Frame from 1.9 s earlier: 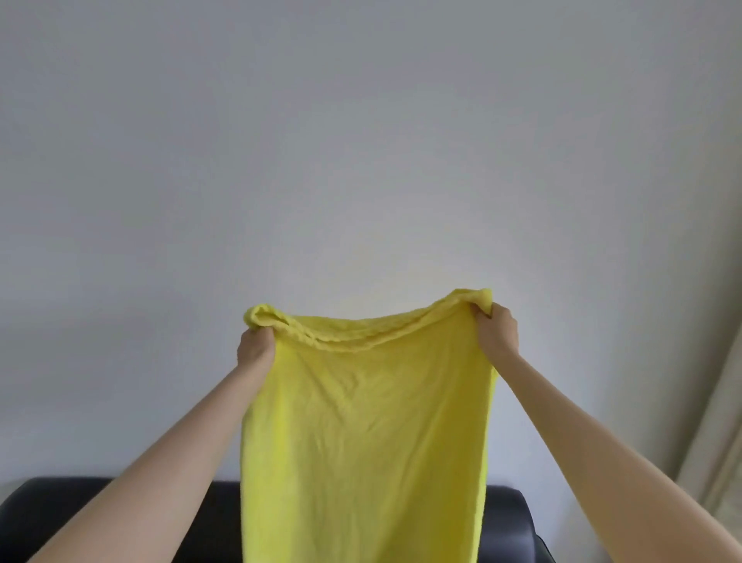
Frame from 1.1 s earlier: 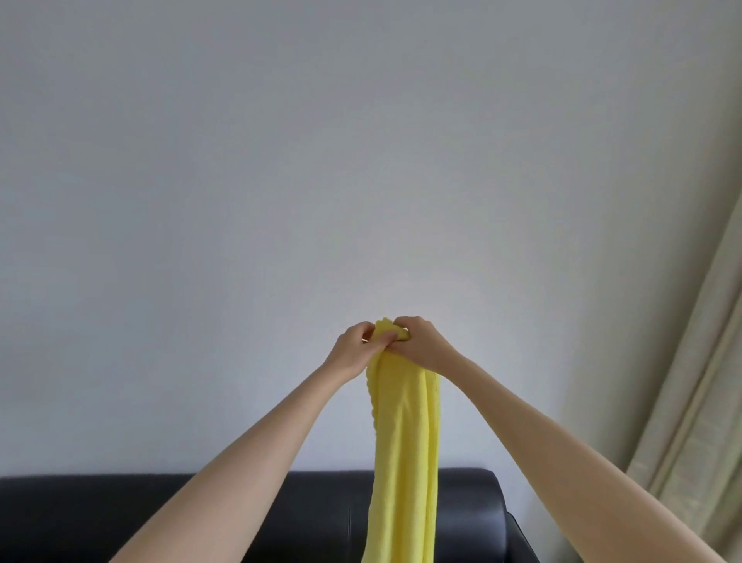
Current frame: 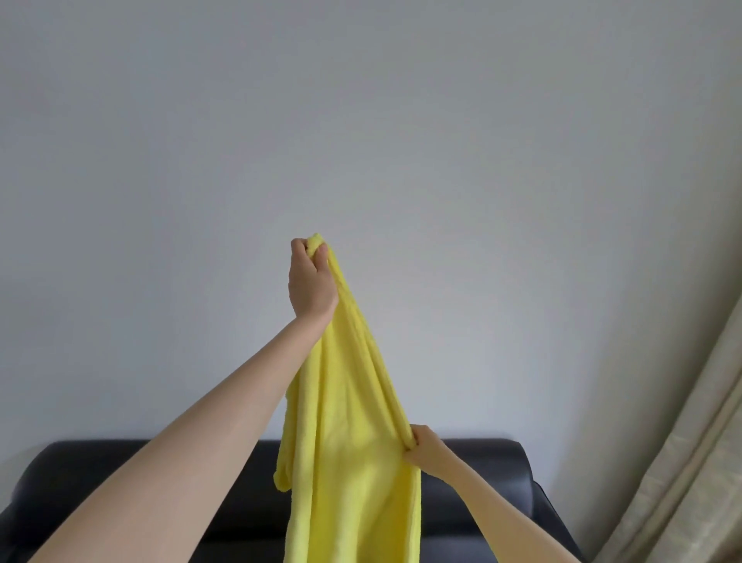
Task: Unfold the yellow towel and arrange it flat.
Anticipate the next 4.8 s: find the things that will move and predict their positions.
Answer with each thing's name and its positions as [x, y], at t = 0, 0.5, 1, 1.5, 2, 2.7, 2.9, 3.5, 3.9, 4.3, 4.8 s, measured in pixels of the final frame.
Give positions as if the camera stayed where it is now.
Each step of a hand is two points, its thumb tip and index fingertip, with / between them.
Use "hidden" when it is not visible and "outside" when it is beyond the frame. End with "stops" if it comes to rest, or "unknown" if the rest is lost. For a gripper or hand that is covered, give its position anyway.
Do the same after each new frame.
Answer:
yellow towel: [350, 430] [358, 408] [324, 455] [327, 462] [331, 473] [326, 471] [325, 474] [333, 477] [333, 479] [340, 473] [375, 444]
left hand: [315, 247]/[315, 256] [209, 269]/[206, 273] [211, 273]/[207, 278] [275, 269]/[268, 274] [253, 272]/[248, 276] [320, 277]/[316, 285] [323, 286]/[319, 295] [301, 297]/[298, 303] [291, 301]/[287, 310] [285, 299]/[281, 309] [255, 304]/[256, 312]
right hand: [408, 459]/[399, 450] [451, 376]/[443, 374] [409, 438]/[411, 450] [384, 504]/[387, 493] [409, 484]/[434, 487] [346, 493]/[355, 490] [331, 462]/[337, 454] [359, 444]/[364, 449] [375, 447]/[403, 451] [394, 453]/[397, 444] [438, 394]/[444, 394]

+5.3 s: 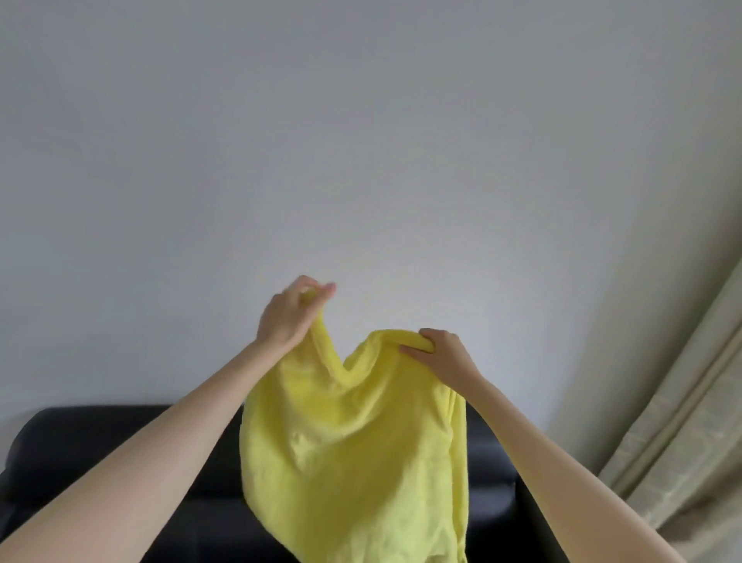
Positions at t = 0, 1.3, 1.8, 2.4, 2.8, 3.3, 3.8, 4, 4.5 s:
yellow towel: [359, 447] [372, 432] [339, 487] [358, 530] [331, 490] [320, 447] [323, 465] [327, 516] [354, 528]
left hand: [335, 287]/[325, 295] [239, 321]/[243, 329] [297, 418]/[291, 369] [370, 416]/[344, 401] [309, 350]/[292, 347] [236, 363]/[218, 365] [221, 388]/[202, 370] [333, 430]/[323, 379] [361, 404]/[354, 400]
right hand: [400, 348]/[427, 358] [438, 371]/[435, 358] [374, 398]/[388, 393] [396, 472]/[390, 451] [407, 487]/[409, 474] [407, 404]/[419, 408] [386, 363]/[402, 369] [356, 380]/[368, 381] [391, 432]/[387, 423]

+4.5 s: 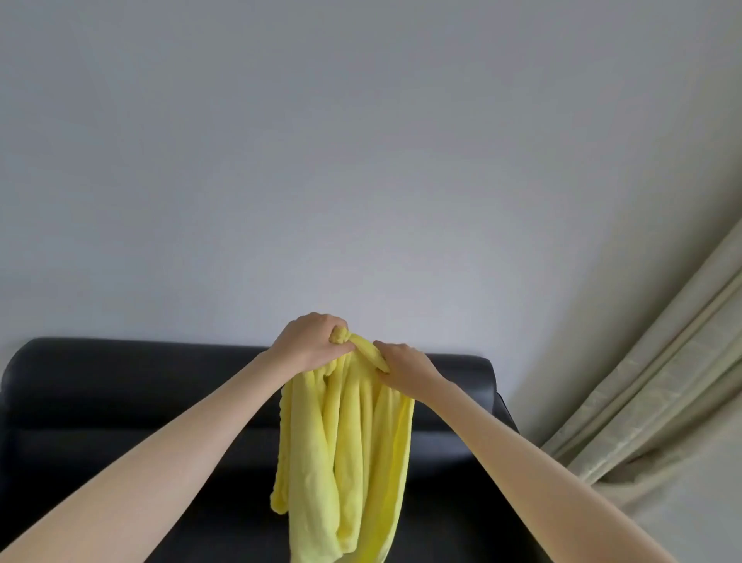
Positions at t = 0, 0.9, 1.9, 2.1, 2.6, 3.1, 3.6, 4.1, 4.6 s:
yellow towel: [342, 447] [315, 403] [305, 488] [301, 488] [292, 480] [289, 486] [284, 495] [305, 462] [313, 441]
left hand: [354, 340]/[347, 337] [252, 322]/[223, 335] [331, 376]/[313, 371] [326, 375]/[309, 369] [309, 374]/[294, 370] [310, 381]/[294, 374] [304, 389]/[293, 380] [303, 354]/[290, 348] [278, 314]/[271, 307]
right hand: [380, 369]/[377, 361] [428, 347]/[428, 355] [361, 454]/[355, 429] [331, 426]/[338, 421] [363, 416]/[353, 423] [312, 436]/[321, 428] [321, 434]/[321, 429] [363, 425]/[356, 413] [409, 425]/[402, 417]

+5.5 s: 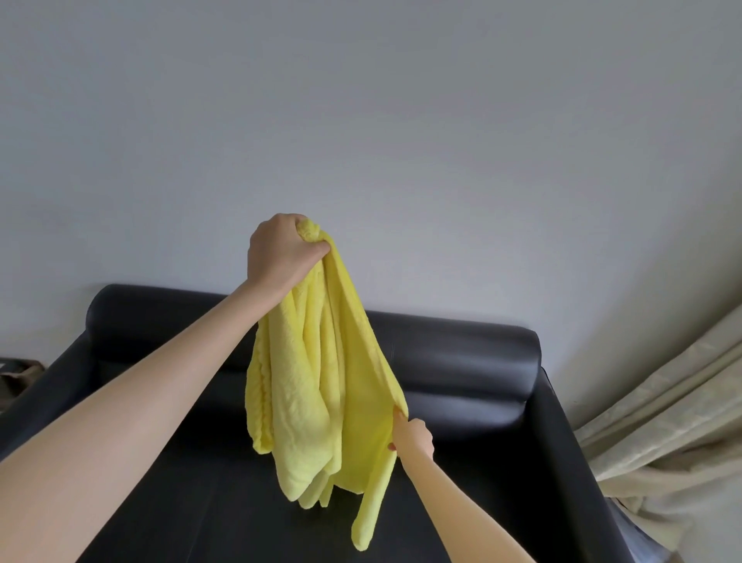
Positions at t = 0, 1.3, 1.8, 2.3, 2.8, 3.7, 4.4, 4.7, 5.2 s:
yellow towel: [325, 383] [319, 392] [317, 385] [304, 404] [306, 398] [315, 419] [331, 417] [339, 411] [318, 409]
left hand: [321, 246]/[301, 251] [332, 271]/[319, 269] [315, 265]/[299, 262] [318, 280]/[302, 273] [305, 281]/[284, 274] [324, 293]/[310, 293] [340, 280]/[324, 281] [346, 277]/[331, 281] [326, 270]/[312, 277]
right hand: [403, 414]/[404, 431] [369, 389]/[358, 381] [379, 355]/[381, 358] [325, 367]/[329, 349] [353, 340]/[351, 338] [322, 418]/[316, 385] [342, 362]/[344, 365] [376, 350]/[389, 358] [326, 433]/[346, 399]

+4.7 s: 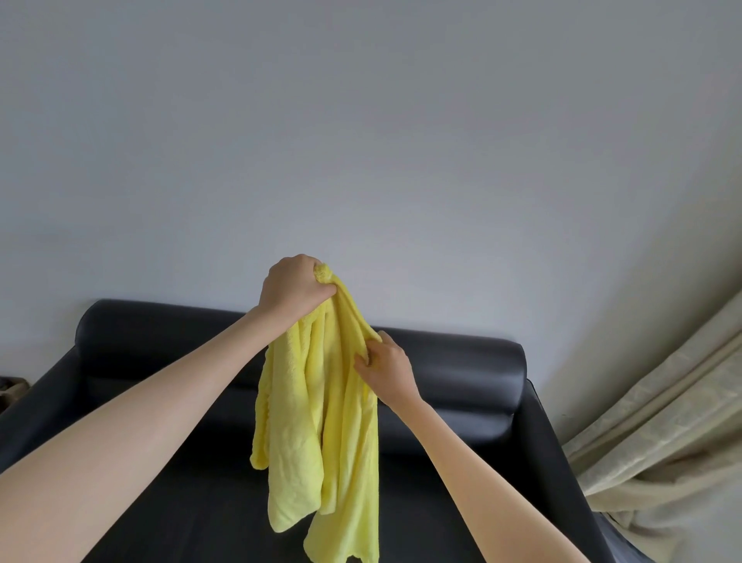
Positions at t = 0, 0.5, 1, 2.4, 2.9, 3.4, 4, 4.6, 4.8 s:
yellow towel: [321, 418] [302, 417] [298, 425] outside outside outside outside [313, 548] [321, 512]
left hand: [329, 288]/[315, 292] [310, 282]/[296, 288] [240, 295]/[230, 304] [268, 448]/[240, 459] [246, 431]/[221, 445] [226, 379]/[194, 392] [307, 409]/[274, 411] [288, 377]/[253, 388] [243, 345]/[210, 355]
right hand: [359, 359]/[372, 367] [310, 441]/[331, 408] [354, 457]/[367, 443] outside/[345, 459] [273, 498]/[282, 481] [376, 495]/[375, 487] [362, 454]/[349, 429] [449, 497]/[437, 489] [474, 500]/[464, 498]

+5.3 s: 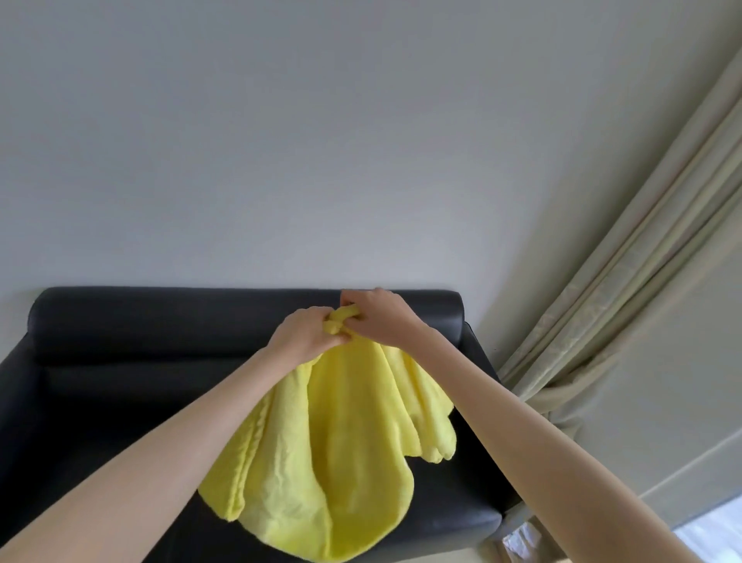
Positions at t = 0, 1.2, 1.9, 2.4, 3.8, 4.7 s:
yellow towel: [334, 441] [340, 358] [373, 421] [366, 441] [341, 461] [336, 448]
left hand: [353, 338]/[337, 336] [246, 295]/[234, 289] [351, 348]/[334, 361] [371, 370]/[356, 382] [347, 401]/[333, 407] [321, 416]/[299, 415]
right hand: [348, 318]/[348, 315] [448, 333]/[444, 326] [434, 356]/[414, 338] [444, 318]/[438, 319] [383, 358]/[376, 360] [383, 360]/[383, 374]

